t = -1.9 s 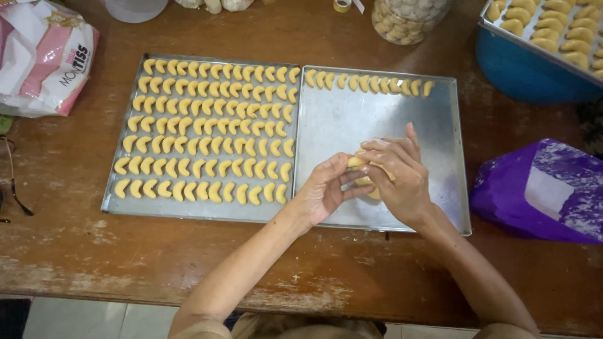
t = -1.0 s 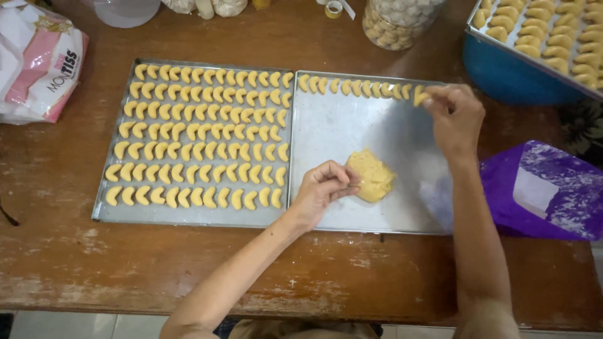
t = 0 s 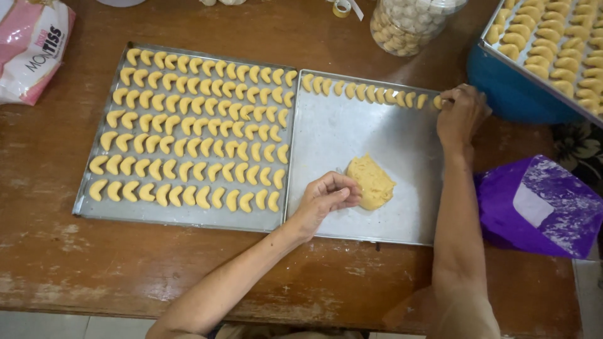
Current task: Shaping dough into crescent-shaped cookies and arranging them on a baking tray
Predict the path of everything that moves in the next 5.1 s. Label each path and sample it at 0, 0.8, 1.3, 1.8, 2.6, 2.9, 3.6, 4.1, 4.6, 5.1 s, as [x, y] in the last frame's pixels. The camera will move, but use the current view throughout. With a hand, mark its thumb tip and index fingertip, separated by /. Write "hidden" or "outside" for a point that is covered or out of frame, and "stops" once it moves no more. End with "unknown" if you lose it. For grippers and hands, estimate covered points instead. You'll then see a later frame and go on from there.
right hand: [446, 103]/[444, 100] [430, 103]/[428, 98] [426, 101]/[427, 94] [450, 103]/[451, 94] [441, 109]/[445, 107] [447, 106]/[453, 100] [366, 172]/[369, 160] [365, 160]/[363, 157] [372, 156]/[368, 154] [371, 167]/[368, 160]

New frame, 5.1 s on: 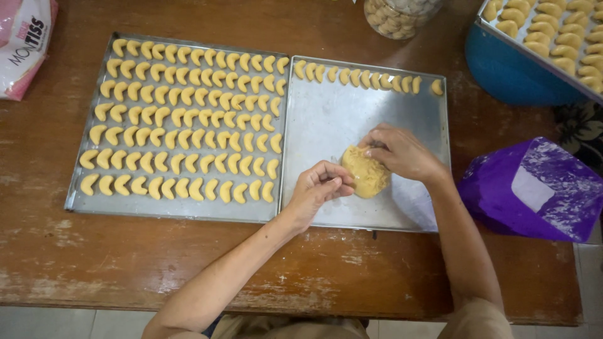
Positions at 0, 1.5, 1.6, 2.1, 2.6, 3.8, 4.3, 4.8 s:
yellow dough crescent cookie: hidden [352, 165] [350, 166] [353, 161] hidden hidden [304, 180] [317, 181]
left hand: [342, 178]/[347, 172] [346, 157]/[354, 156] [344, 158]/[358, 155] [336, 149]/[364, 155] [300, 138]/[357, 134] [287, 130]/[331, 120] [271, 121]/[316, 109] [295, 134]/[338, 127]
right hand: [365, 154]/[362, 147] [348, 172]/[343, 151] [350, 171]/[347, 158] [352, 166]/[349, 150] [320, 225]/[305, 172] [312, 232]/[303, 167] [321, 248]/[299, 180] [317, 224]/[305, 171]

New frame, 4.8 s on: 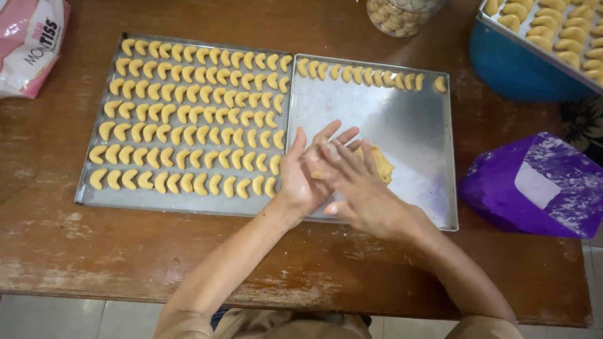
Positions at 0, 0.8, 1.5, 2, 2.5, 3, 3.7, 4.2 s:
yellow dough crescent cookie: [318, 174] [354, 158] [344, 156] [347, 157] [341, 162] [343, 163] [345, 151] [352, 156]
left hand: [296, 128]/[340, 122] [347, 152]/[352, 148] [342, 145]/[348, 145] [340, 149]/[344, 134] [354, 163]/[349, 142] [356, 161]/[353, 141] [343, 155]/[350, 143] [342, 150]/[353, 150]
right hand: [318, 216]/[306, 164] [358, 162]/[355, 146] [343, 179]/[352, 142] [356, 162]/[355, 156] [355, 166]/[354, 159] [355, 168]/[353, 160] [359, 165]/[362, 156] [350, 164]/[351, 152]

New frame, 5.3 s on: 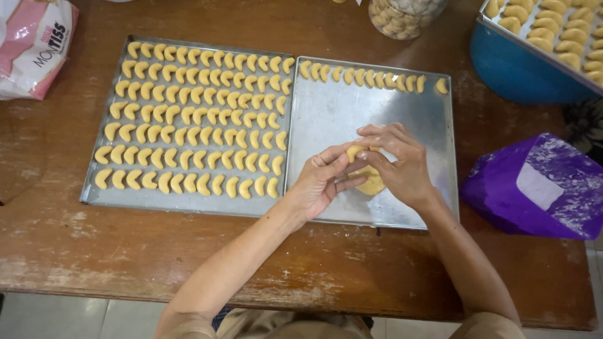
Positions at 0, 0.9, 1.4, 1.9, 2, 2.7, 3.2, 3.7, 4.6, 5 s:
yellow dough crescent cookie: [354, 152] [439, 85] [433, 84] stops
yellow dough crescent cookie: hidden hidden hidden hidden hidden hidden [358, 142] [349, 167] [344, 170] [349, 172]
left hand: [348, 154]/[357, 145] [343, 171]/[349, 159] [342, 170]/[347, 160] [340, 171]/[345, 165] [341, 174]/[347, 169] [346, 186]/[350, 178] [342, 181]/[348, 174] [344, 175]/[339, 155] [336, 167]/[339, 159] [342, 172]/[347, 169]
right hand: [358, 153]/[358, 142] [442, 85]/[441, 77] [441, 82]/[436, 81] [364, 162]/[368, 157] [358, 167]/[363, 156] [352, 154]/[355, 155] [360, 138]/[355, 138] [358, 168]/[353, 158] [343, 188]/[341, 165] [345, 180]/[345, 168]

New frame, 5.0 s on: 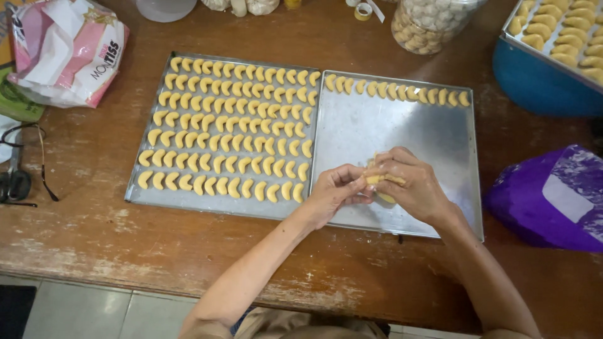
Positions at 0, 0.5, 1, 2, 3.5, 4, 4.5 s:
yellow dough crescent cookie: [373, 179] [368, 185] [367, 176] [321, 195] [323, 190] [330, 193] [361, 171]
left hand: [366, 179]/[371, 176] [369, 183]/[370, 186] [366, 178]/[376, 168] [303, 146]/[344, 137] [308, 150]/[352, 142] [307, 152]/[349, 144] [351, 167]/[363, 172]
right hand: [370, 186]/[370, 175] [385, 179]/[386, 173] [384, 175]/[385, 173] [328, 241]/[317, 198] [330, 237]/[321, 179] [337, 206]/[333, 181] [366, 174]/[367, 165]

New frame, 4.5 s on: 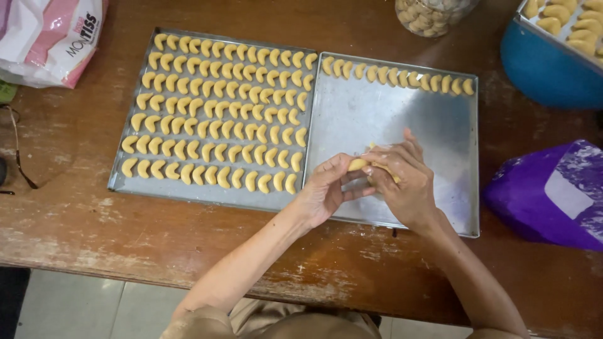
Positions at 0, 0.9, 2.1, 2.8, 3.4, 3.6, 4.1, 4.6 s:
yellow dough crescent cookie: [357, 165] [327, 86] [321, 85] stops
small pinch of yellow dough: hidden hidden hidden hidden hidden hidden [376, 141] [376, 158]
left hand: [347, 159]/[359, 165] [350, 167]/[359, 163] [351, 170]/[359, 166] [352, 171]/[359, 167] [352, 172]/[359, 168] [352, 171]/[359, 167] [357, 175]/[362, 166] [366, 155]/[366, 150]
right hand: [362, 167]/[364, 158] [329, 83]/[327, 78] [376, 167]/[381, 158] [376, 149]/[376, 149] [374, 139]/[372, 140] [371, 152]/[372, 144] [377, 142]/[376, 135] [372, 159]/[372, 152]

